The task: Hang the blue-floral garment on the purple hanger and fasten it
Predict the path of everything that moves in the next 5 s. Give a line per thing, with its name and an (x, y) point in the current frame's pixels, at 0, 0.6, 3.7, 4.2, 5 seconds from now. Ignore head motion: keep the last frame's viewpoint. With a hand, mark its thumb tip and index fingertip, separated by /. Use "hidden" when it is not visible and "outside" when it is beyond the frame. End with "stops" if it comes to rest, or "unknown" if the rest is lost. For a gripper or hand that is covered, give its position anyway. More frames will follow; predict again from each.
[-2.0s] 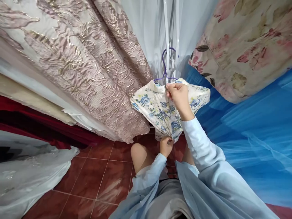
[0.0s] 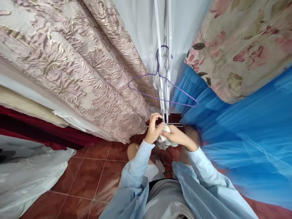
blue-floral garment: (165, 137) (177, 121) (159, 113) (158, 119) (171, 112)
purple hanger: (160, 82) (160, 82) hidden hidden (171, 77)
left hand: (162, 122)/(162, 118) (160, 129)/(158, 131) unknown
right hand: (159, 133)/(161, 135) (185, 86)/(188, 90) (178, 124)/(177, 125) (174, 126)/(172, 127) (164, 131)/(164, 130)

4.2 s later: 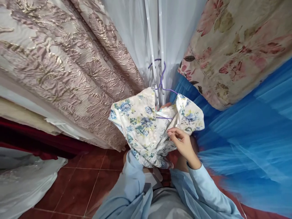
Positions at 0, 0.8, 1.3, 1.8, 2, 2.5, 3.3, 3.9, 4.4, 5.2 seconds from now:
blue-floral garment: (153, 127) (166, 119) (165, 119) (167, 117) (168, 116) (164, 113) (165, 119) (160, 111) (171, 114) (172, 115)
right hand: (169, 133)/(167, 134) (160, 138)/(160, 137) (159, 141)/(161, 144) (162, 141)/(164, 148) (165, 132)/(166, 138) (165, 92)/(163, 99) (165, 99)/(166, 105) (169, 125)/(170, 130) (165, 132)/(167, 128) (155, 140)/(147, 133)

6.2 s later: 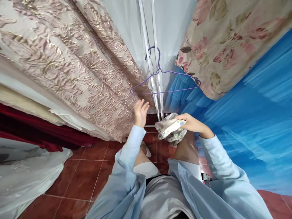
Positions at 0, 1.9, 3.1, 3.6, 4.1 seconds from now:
blue-floral garment: (172, 129) (185, 115) (169, 110) (168, 104) (150, 135)
purple hanger: (161, 78) (161, 78) (160, 76) (171, 58) (139, 101)
left hand: (143, 102)/(145, 100) (165, 136)/(159, 135) (145, 84)/(147, 85) (152, 64)/(147, 69) (163, 88)/(162, 100)
right hand: (174, 128)/(174, 128) (207, 70)/(201, 75) unknown

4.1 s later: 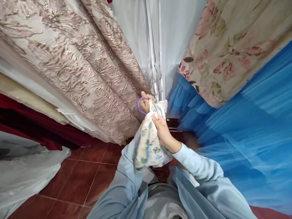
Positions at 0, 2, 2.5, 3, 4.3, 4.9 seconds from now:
blue-floral garment: (151, 139) hidden (152, 121) (154, 118) (154, 124) (150, 113)
purple hanger: (142, 106) hidden (150, 89) stops
right hand: (152, 114)/(150, 118) (176, 152)/(172, 151) (159, 138)/(162, 137) (160, 144)/(163, 149) (154, 94)/(156, 99) (154, 124)/(155, 127)

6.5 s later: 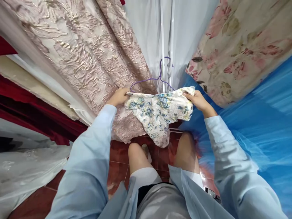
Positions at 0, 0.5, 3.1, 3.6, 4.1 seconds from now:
blue-floral garment: (160, 113) (166, 108) (158, 121) (163, 119) (168, 114)
purple hanger: (160, 82) (160, 80) hidden (169, 84) (169, 84)
left hand: (127, 96)/(129, 97) (134, 95)/(135, 93) unknown
right hand: (182, 95)/(181, 95) (182, 95)/(180, 95) (172, 144)/(171, 144) (160, 135)/(162, 135) (162, 137)/(163, 140)

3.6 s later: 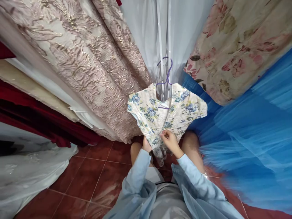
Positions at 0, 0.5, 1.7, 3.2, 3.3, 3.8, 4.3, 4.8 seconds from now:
blue-floral garment: (163, 119) (167, 113) (167, 114) (172, 111) (171, 110) (180, 106) (185, 107) (181, 127)
left hand: (147, 132)/(156, 131) (158, 138)/(156, 134) (170, 143)/(172, 142) (139, 99)/(141, 96) (139, 96)/(141, 96) (157, 113)/(157, 117) (183, 124)/(187, 120) (175, 131)/(177, 135)
right hand: (161, 134)/(162, 134) (162, 136)/(164, 139) (165, 101)/(165, 104) (166, 129)/(166, 131) (167, 129)/(167, 132) (163, 130)/(166, 119) (172, 136)/(169, 133) (174, 145)/(175, 147)

